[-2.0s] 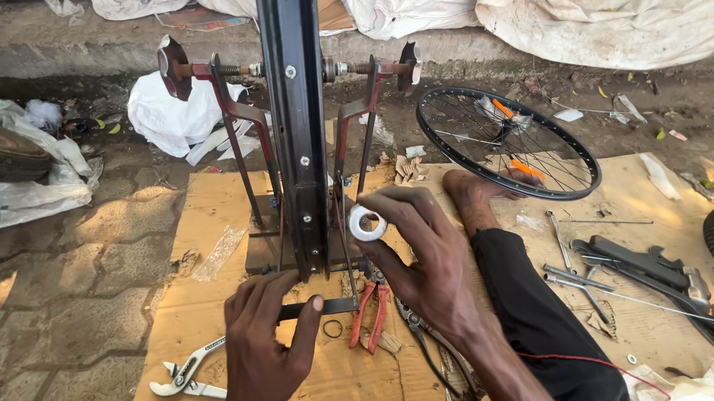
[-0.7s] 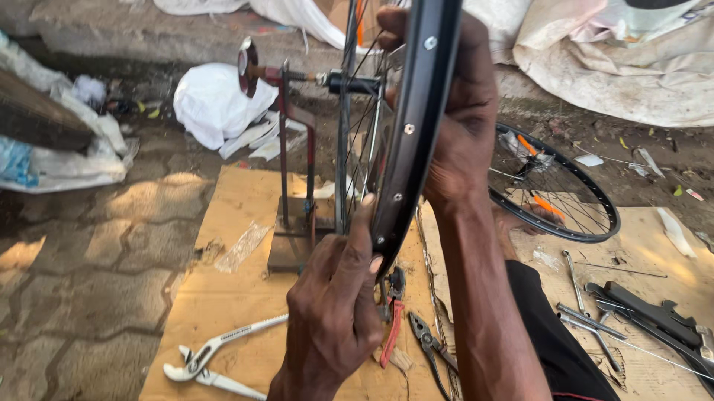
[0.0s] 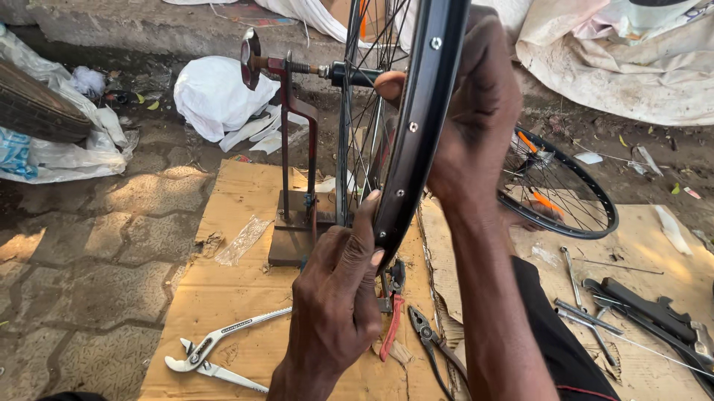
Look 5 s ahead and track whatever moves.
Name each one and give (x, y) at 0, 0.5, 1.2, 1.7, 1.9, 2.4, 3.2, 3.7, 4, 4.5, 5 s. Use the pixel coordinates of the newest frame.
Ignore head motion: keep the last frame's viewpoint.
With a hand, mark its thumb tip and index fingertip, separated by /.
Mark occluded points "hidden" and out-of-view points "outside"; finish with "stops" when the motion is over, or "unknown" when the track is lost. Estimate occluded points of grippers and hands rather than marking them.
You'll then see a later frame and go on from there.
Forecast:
black spoked bicycle wheel: (402, 123) (401, 128) (401, 131) (392, 132) (396, 134) (395, 139) (391, 132) (403, 130) (404, 128) (393, 138) (404, 125)
round silver spoke wrench: hidden (399, 57) (433, 58) (458, 59) (397, 71) (405, 79) (400, 96) (397, 106) (394, 102) (389, 97) hidden
left hand: (365, 265)/(365, 192) (374, 246)/(370, 197) (374, 250)/(370, 202) (384, 223)/(367, 173) (383, 243)/(358, 181) (383, 237)/(377, 188) (377, 241)/(371, 192) (382, 241)/(376, 192) (382, 240)/(376, 198) (375, 234)/(374, 196) (389, 239)/(358, 179)
right hand: (394, 70)/(430, 80) (431, 73)/(398, 49) (390, 42)/(439, 68) (417, 80)/(445, 50) (402, 92)/(405, 68) (410, 101)/(431, 66) (397, 99)/(435, 101) (449, 101)/(393, 86) (387, 125)/(413, 81) (395, 110)/(421, 113) (416, 168)/(428, 136)

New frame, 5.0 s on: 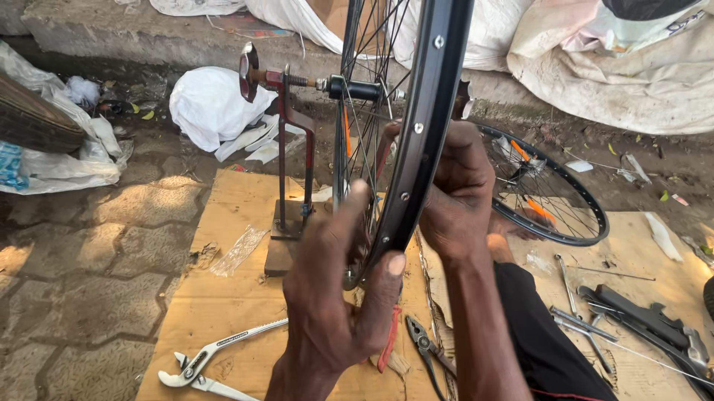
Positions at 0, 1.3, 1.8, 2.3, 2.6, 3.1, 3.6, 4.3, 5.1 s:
black spoked bicycle wheel: (399, 134) (388, 151) (394, 159) (388, 185) (381, 193) (377, 207) (399, 168) (337, 207) (349, 202)
left hand: (386, 248)/(354, 187) (381, 232)/(367, 173) (360, 276)/(378, 245) (308, 211)/(330, 202) (303, 200)/(330, 173) (360, 161)/(391, 122) (320, 193)/(331, 235) (381, 214)/(355, 205) (402, 219)/(375, 203)
right hand: (411, 176)/(423, 144) (393, 161)/(423, 163) (397, 253)/(405, 253) (383, 325)/(395, 320) (381, 324)/(393, 320) (382, 322)/(393, 315) (386, 320)/(395, 313) stops

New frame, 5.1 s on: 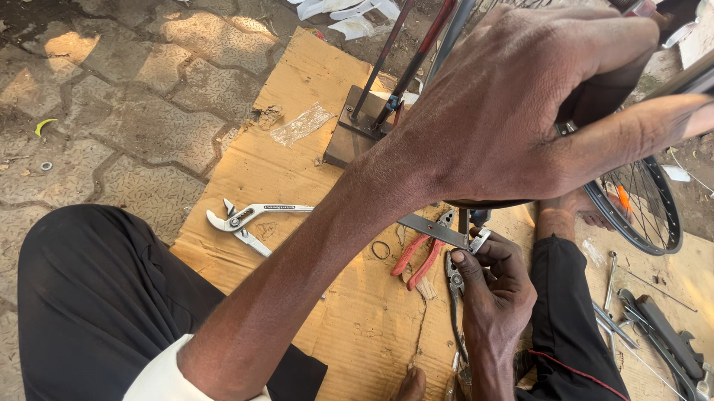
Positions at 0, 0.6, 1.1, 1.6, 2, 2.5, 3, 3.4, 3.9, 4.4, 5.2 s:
black spoked bicycle wheel: (563, 100) (568, 107) (568, 108) (572, 108) (573, 108) (588, 90) (602, 37) (518, 30) (566, 49) (668, 9) (633, 28)
round silver spoke wrench: (479, 239) (479, 240) (479, 240) (479, 239) (478, 239) (477, 241) (515, 226) (546, 152) hidden hidden hidden
left hand: (683, 135)/(578, 116) (694, 112)/(655, 68) (690, 117)/(624, 93) (693, 116)/(640, 85) (699, 116)/(642, 94) (683, 129)/(645, 119) (461, 205)/(461, 169) (422, 204)/(418, 191) (454, 209)/(446, 202) (516, 181)/(529, 150) (552, 171)/(542, 120)
right hand: (457, 255)/(469, 249) (457, 254)/(470, 248) (457, 255)/(469, 249) (456, 254)/(468, 250) (458, 255)/(468, 250) (456, 257)/(466, 247) (495, 243)/(513, 231) (522, 178)/(575, 126) (561, 119)/(613, 54) outside (687, 1)/outside

